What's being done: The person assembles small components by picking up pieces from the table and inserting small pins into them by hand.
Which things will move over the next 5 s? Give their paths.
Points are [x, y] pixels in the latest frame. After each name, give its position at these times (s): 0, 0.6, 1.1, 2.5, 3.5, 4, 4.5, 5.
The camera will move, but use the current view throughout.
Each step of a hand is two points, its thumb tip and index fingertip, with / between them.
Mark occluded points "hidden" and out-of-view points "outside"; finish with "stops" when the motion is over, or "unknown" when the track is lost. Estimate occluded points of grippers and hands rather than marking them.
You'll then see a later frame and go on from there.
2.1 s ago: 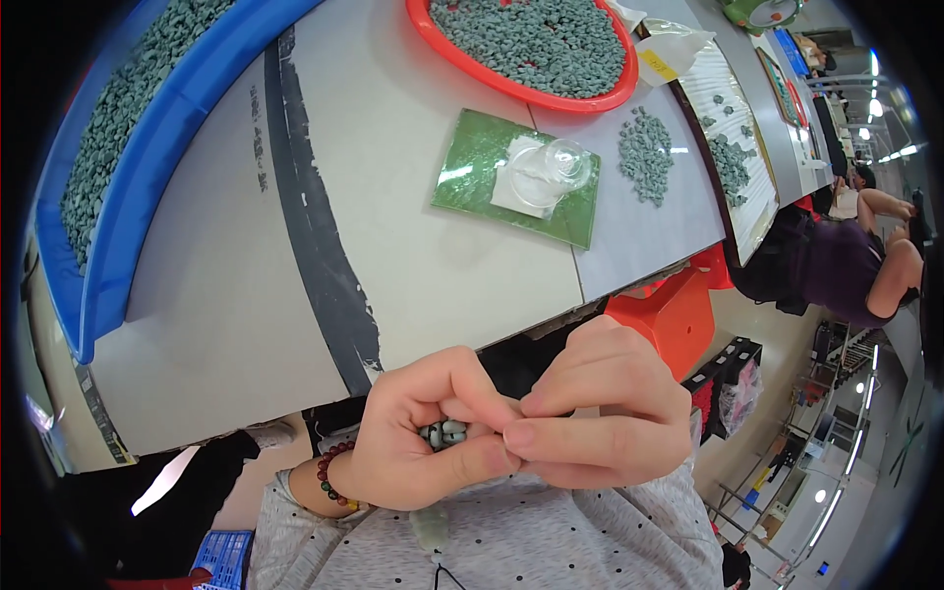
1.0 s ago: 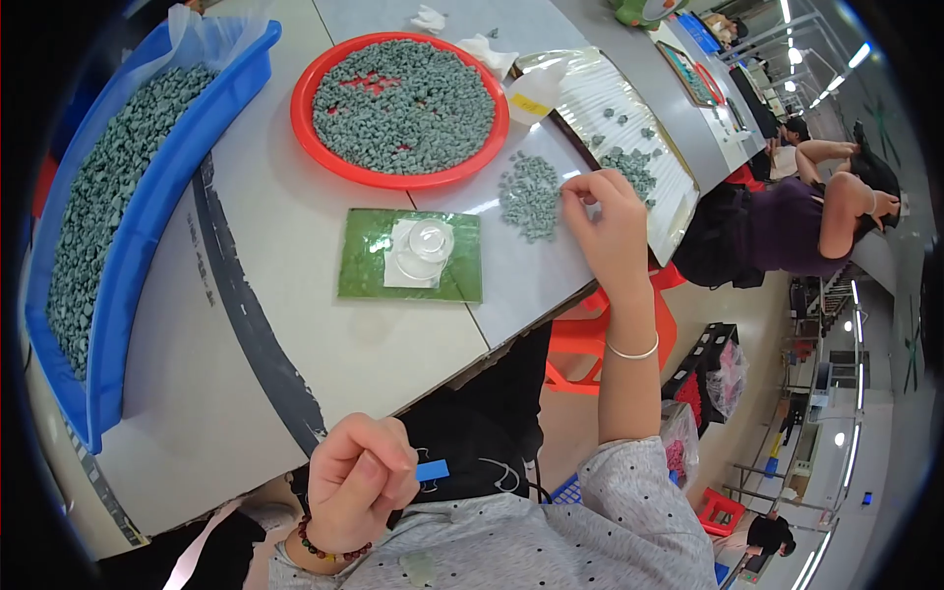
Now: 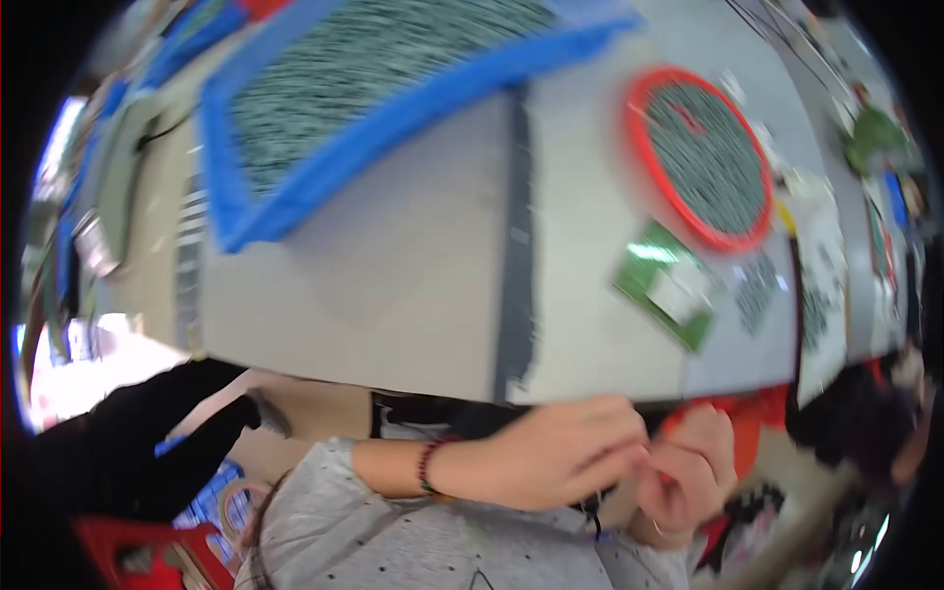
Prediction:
handful of grey-green plastic pieces: hidden hidden hidden [537, 438] hidden hidden [561, 450] [546, 456]
small grey-green plastic component: hidden hidden hidden [600, 460] [611, 475] [621, 480] stops
left hand: [634, 455]/[631, 449] [606, 457]/[582, 477] [601, 442]/[584, 464] [593, 498]/[593, 446] [605, 509]/[602, 465] [600, 504]/[610, 477] [595, 490]/[591, 445] [601, 477]/[574, 448]
right hand: [640, 453]/[653, 452] [619, 470]/[633, 468] [611, 473]/[631, 452] [719, 374]/[737, 369] [606, 478]/[623, 469] [618, 498]/[632, 474] [626, 481]/[637, 457] [614, 484]/[631, 471]

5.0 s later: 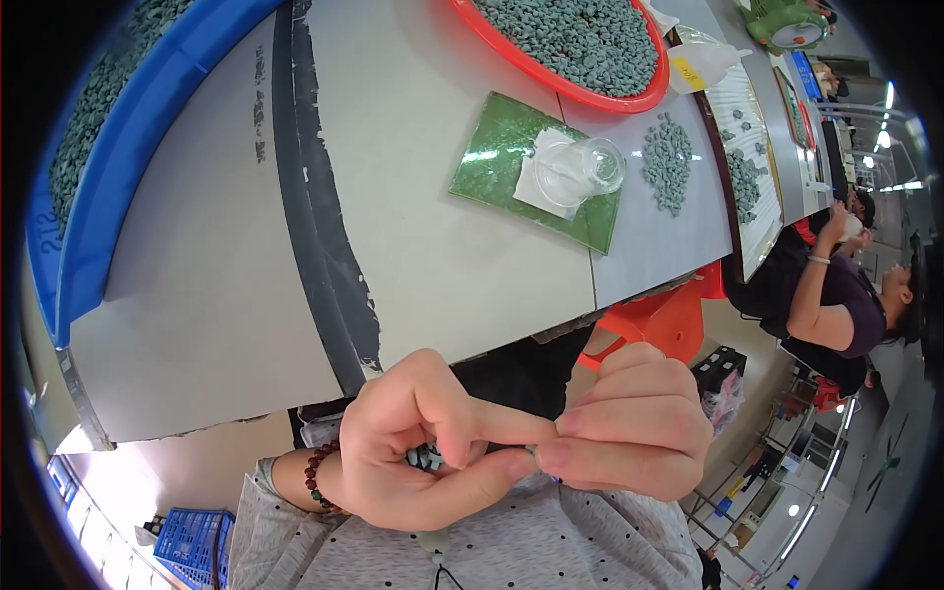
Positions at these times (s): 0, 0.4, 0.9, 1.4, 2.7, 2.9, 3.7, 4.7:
left hand: [513, 458]/[455, 441] [517, 461]/[452, 450] [509, 464]/[453, 438] [482, 416]/[470, 399] [452, 410]/[497, 426] [461, 399]/[498, 422] [500, 436]/[465, 417] [514, 440]/[516, 434]
right hand: [537, 456]/[548, 444] [533, 466]/[552, 448] [533, 466]/[555, 445] [772, 212]/[779, 200] [685, 223]/[689, 215] [688, 221]/[692, 213] [534, 450]/[563, 452] [552, 431]/[570, 424]

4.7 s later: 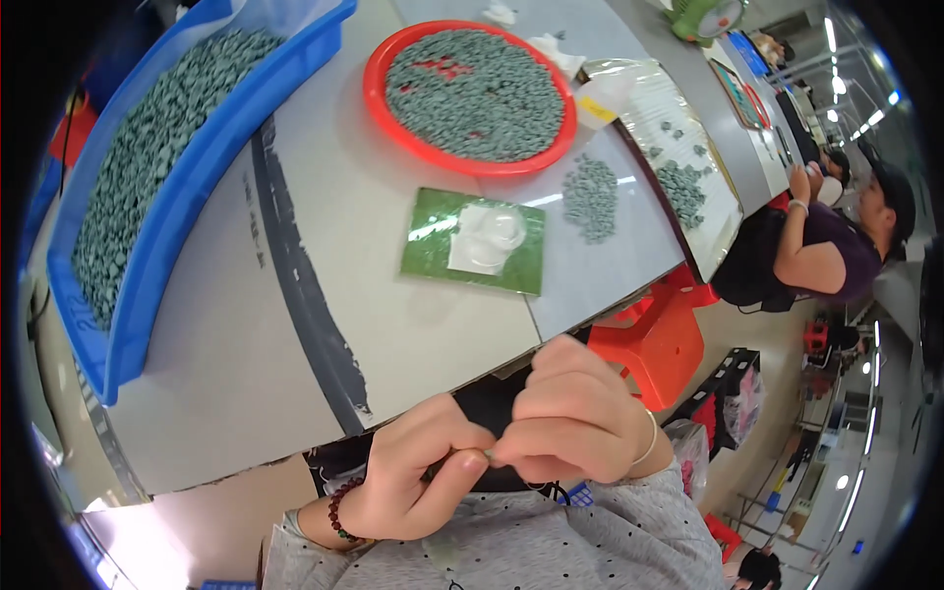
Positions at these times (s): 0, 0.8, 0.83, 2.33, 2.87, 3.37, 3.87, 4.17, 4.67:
handful of grey-green plastic pieces: hidden [389, 463] [388, 462] hidden hidden [408, 461] [422, 447] [400, 456] hidden
small grey-green plastic component: hidden [452, 453] [450, 455] [472, 458] [482, 460] [480, 458] [518, 437] hidden hidden
left hand: [474, 452]/[482, 450] [452, 460]/[462, 448] [451, 466]/[456, 450] [471, 473]/[461, 463] [465, 472]/[466, 466] [467, 466]/[448, 449] [463, 444]/[458, 432] [401, 380]/[413, 399] [384, 412]/[439, 449]
right hand: [506, 443]/[512, 431] [564, 246]/[549, 227] [563, 246]/[548, 228] [493, 458]/[497, 445] [487, 467]/[496, 445] [502, 462]/[495, 437] [522, 425]/[527, 396] [692, 200]/[698, 183] [628, 235]/[630, 230]

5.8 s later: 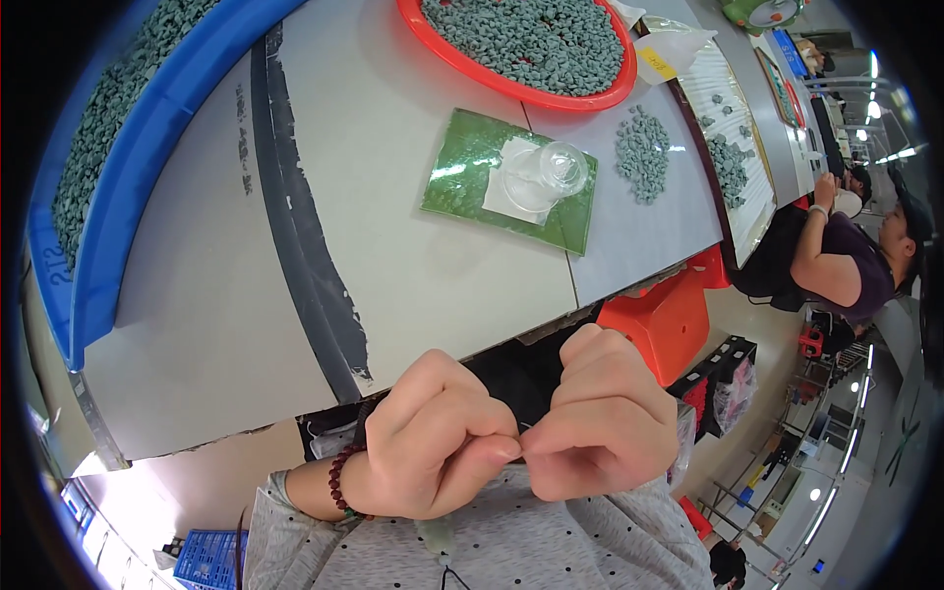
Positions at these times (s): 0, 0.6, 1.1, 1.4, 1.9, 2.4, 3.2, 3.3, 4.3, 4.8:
handful of grey-green plastic pieces: hidden hidden hidden hidden [421, 437] [404, 425] hidden hidden hidden [415, 449]
small grey-green plastic component: hidden hidden hidden hidden [465, 438] [481, 437] [500, 450] [508, 453] [510, 456] [506, 464]
left hand: [520, 435]/[503, 426] [529, 440]/[491, 430] [528, 449]/[482, 425] [529, 455]/[495, 432] [457, 442]/[490, 402] [485, 462]/[480, 428] [479, 451]/[465, 431] [486, 458]/[470, 437] [484, 456]/[484, 460] [488, 464]/[474, 454]
right hand: [528, 425]/[533, 430] [538, 430]/[540, 426] [518, 424]/[527, 422] [536, 416]/[541, 419] [635, 180]/[636, 174] [631, 187]/[624, 173] [536, 416]/[539, 421] [532, 423]/[539, 427] [523, 463]/[522, 447] [515, 445]/[510, 430]

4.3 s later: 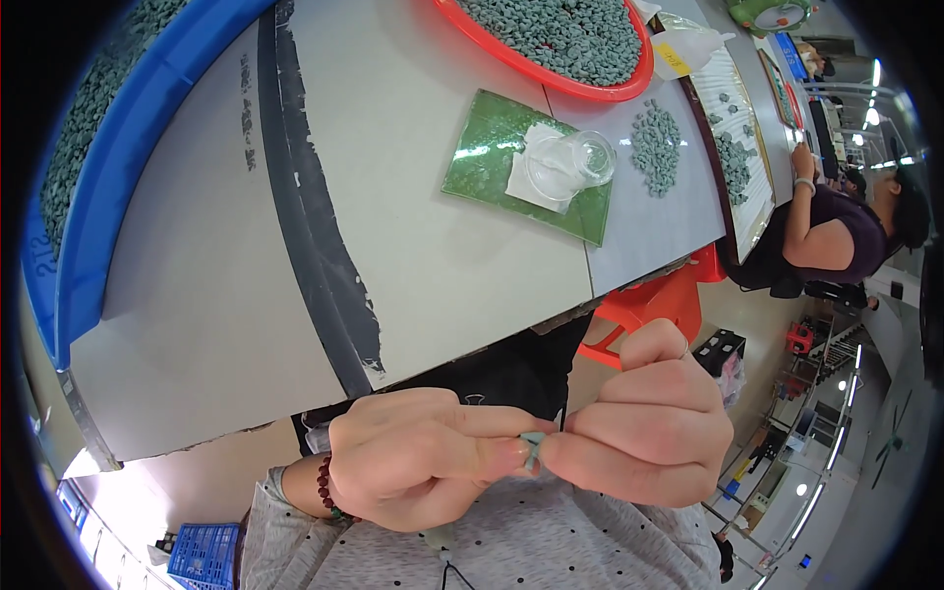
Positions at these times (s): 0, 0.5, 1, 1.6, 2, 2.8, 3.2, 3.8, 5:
handful of grey-green plastic pieces: hidden [436, 446] [441, 421] hidden hidden hidden hidden hidden hidden
small grey-green plastic component: [531, 448] [532, 458] [567, 411] hidden hidden hidden hidden hidden hidden
left hand: [501, 449]/[506, 454] [511, 458]/[500, 449] [504, 440]/[484, 410] [348, 340]/[403, 422] [421, 357]/[424, 379] [438, 379]/[435, 399] [473, 433]/[459, 427] [509, 446]/[501, 437] [513, 449]/[496, 448]
right hand: [544, 455]/[547, 439] [536, 437]/[541, 423] [577, 399]/[593, 358] [678, 192]/[682, 185] [674, 191]/[679, 185] [678, 183]/[682, 180] [660, 254]/[680, 256] [549, 476]/[582, 477] [626, 457]/[639, 437]

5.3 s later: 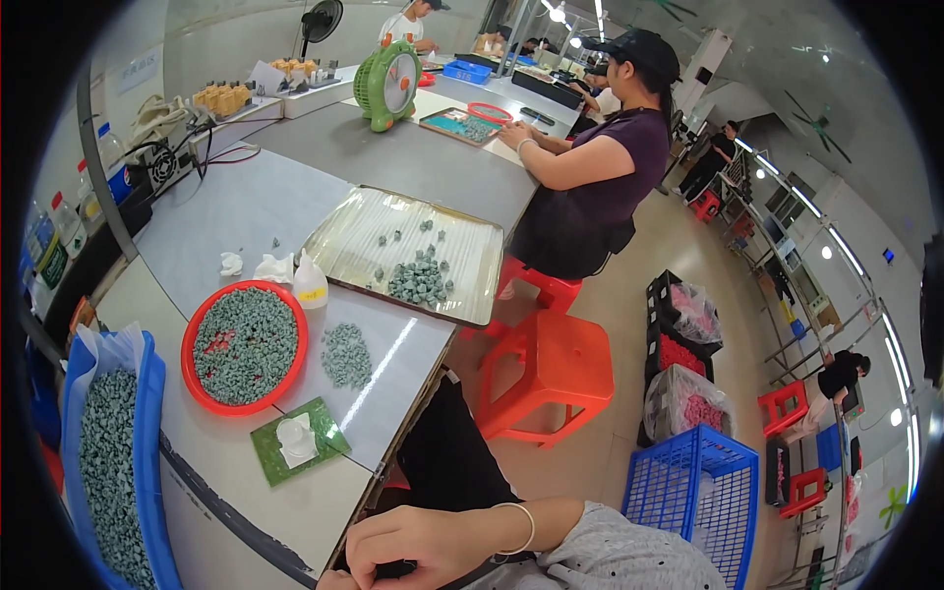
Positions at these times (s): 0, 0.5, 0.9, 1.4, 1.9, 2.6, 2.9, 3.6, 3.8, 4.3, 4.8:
small grey-green plastic component: hidden hidden hidden hidden hidden hidden hidden [328, 563] [325, 561] [348, 564] [360, 563]
left hand: [360, 585]/[365, 578] [367, 566]/[373, 565] [363, 571]/[372, 573] [357, 568]/[369, 574] [342, 572]/[350, 567] [342, 568]/[359, 569] [311, 557]/[326, 560] [331, 568]/[323, 547] [318, 567]/[322, 546] outside/[330, 565] [381, 582]/[327, 565]
right hand: [382, 587]/[377, 579] [387, 569]/[386, 558] [382, 571]/[382, 560] [373, 567]/[373, 556] [356, 567]/[359, 557] [371, 539]/[362, 539] [356, 410]/[345, 410] [333, 418]/[317, 417] [331, 420]/[313, 421] [377, 551]/[354, 545] [369, 559]/[357, 547]

